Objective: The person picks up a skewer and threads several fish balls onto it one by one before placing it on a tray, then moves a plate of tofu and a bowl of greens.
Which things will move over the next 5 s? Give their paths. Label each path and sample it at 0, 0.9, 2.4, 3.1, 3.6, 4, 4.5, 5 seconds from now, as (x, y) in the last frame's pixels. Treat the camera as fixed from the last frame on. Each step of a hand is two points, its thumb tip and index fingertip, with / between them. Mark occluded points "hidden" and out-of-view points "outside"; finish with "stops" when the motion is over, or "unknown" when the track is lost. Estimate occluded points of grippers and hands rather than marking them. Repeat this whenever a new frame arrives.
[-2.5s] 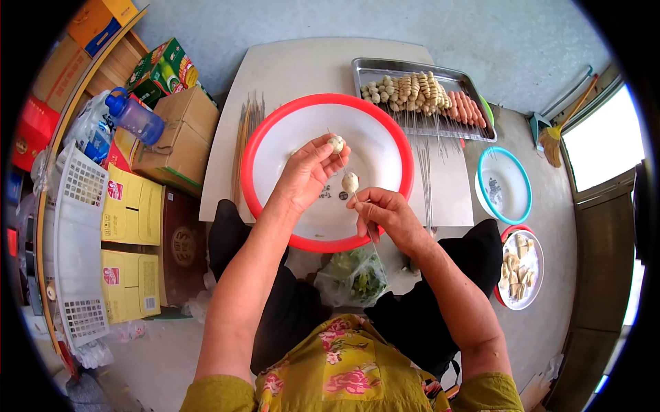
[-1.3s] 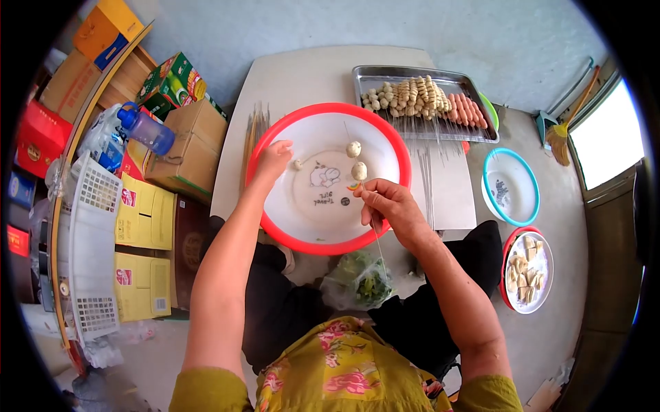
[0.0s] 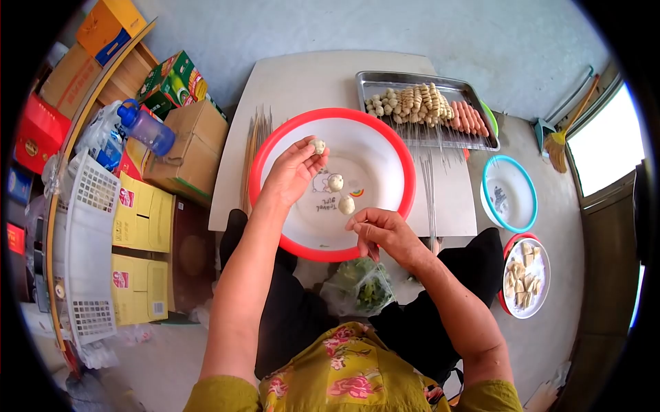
thin metal skewer: (349, 214) (351, 212) (362, 205) (363, 209) stops
pale fish ball: (346, 205) (348, 203) (356, 181) (356, 182) (350, 184) stops
pale fish ball: (335, 182) (337, 181) (350, 157) (349, 160) (345, 164) stops
pale fish ball: (318, 146) (321, 147) (342, 143) (342, 145) (338, 149) stops
left hand: (310, 146)/(314, 139) (314, 146)/(316, 141) (342, 164)/(347, 154) (357, 180)/(361, 162) (346, 162)/(355, 157) (338, 154)/(352, 154) (331, 149)/(348, 155) (343, 160)/(353, 155)
right hand: (358, 226)/(350, 230) (361, 226)/(351, 228) (363, 201)/(355, 206) (362, 205)/(355, 210) (359, 210)/(354, 212) stops

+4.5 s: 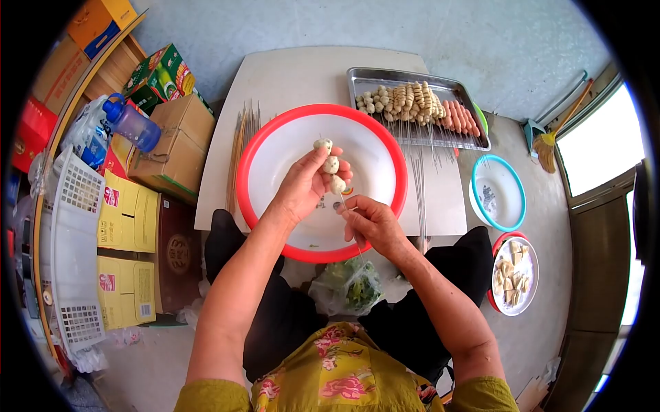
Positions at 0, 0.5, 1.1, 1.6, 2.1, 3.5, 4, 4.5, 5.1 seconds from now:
thin metal skewer: (348, 210) (350, 210) (353, 208) (348, 203) (338, 188) (388, 124) hidden hidden hidden
pale fish ball: (336, 184) (340, 182) (345, 183) (336, 171) (319, 149) hidden hidden hidden hidden
pale fish ball: (330, 164) (335, 162) (338, 160) (329, 153) (313, 136) hidden hidden hidden hidden
pale fish ball: (323, 146) (327, 145) (332, 143) (322, 137) (304, 124) hidden hidden hidden hidden
left hand: (323, 146)/(340, 153) (335, 158)/(345, 153) (347, 175)/(347, 152) (337, 165)/(336, 145) (307, 147)/(308, 139) (287, 164)/(289, 152) (283, 161)/(287, 153) (281, 168)/(285, 160) (281, 169)/(285, 161)
right hand: (346, 212)/(342, 215) (348, 211)/(345, 213) (352, 210)/(348, 212) (351, 212)/(347, 211) (358, 225)/(353, 221) (398, 133)/(395, 135) (472, 380)/(483, 369) unknown

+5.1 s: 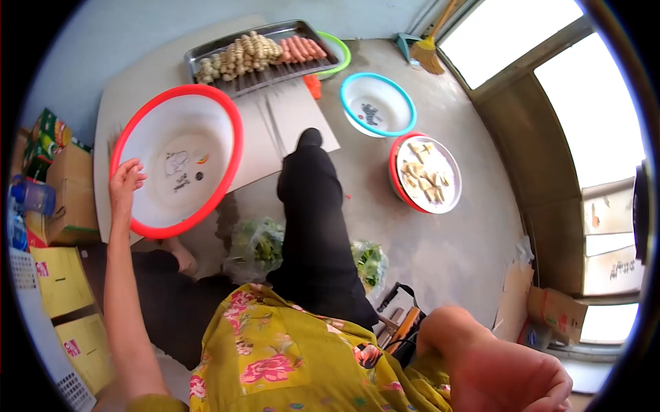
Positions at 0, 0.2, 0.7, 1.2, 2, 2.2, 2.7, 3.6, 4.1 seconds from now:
white plate of tofu: (428, 174) (428, 174) (428, 174) (428, 174) (428, 174) (428, 174) (430, 174) (429, 173) (446, 157)
left hand: (135, 167)/(139, 159) (132, 169)/(135, 161) (127, 186)/(131, 177) (128, 211)/(132, 202) (155, 235)/(159, 228) (162, 238)/(165, 232) (163, 235)/(166, 234) (161, 232)/(167, 239) (164, 228)/(178, 231)

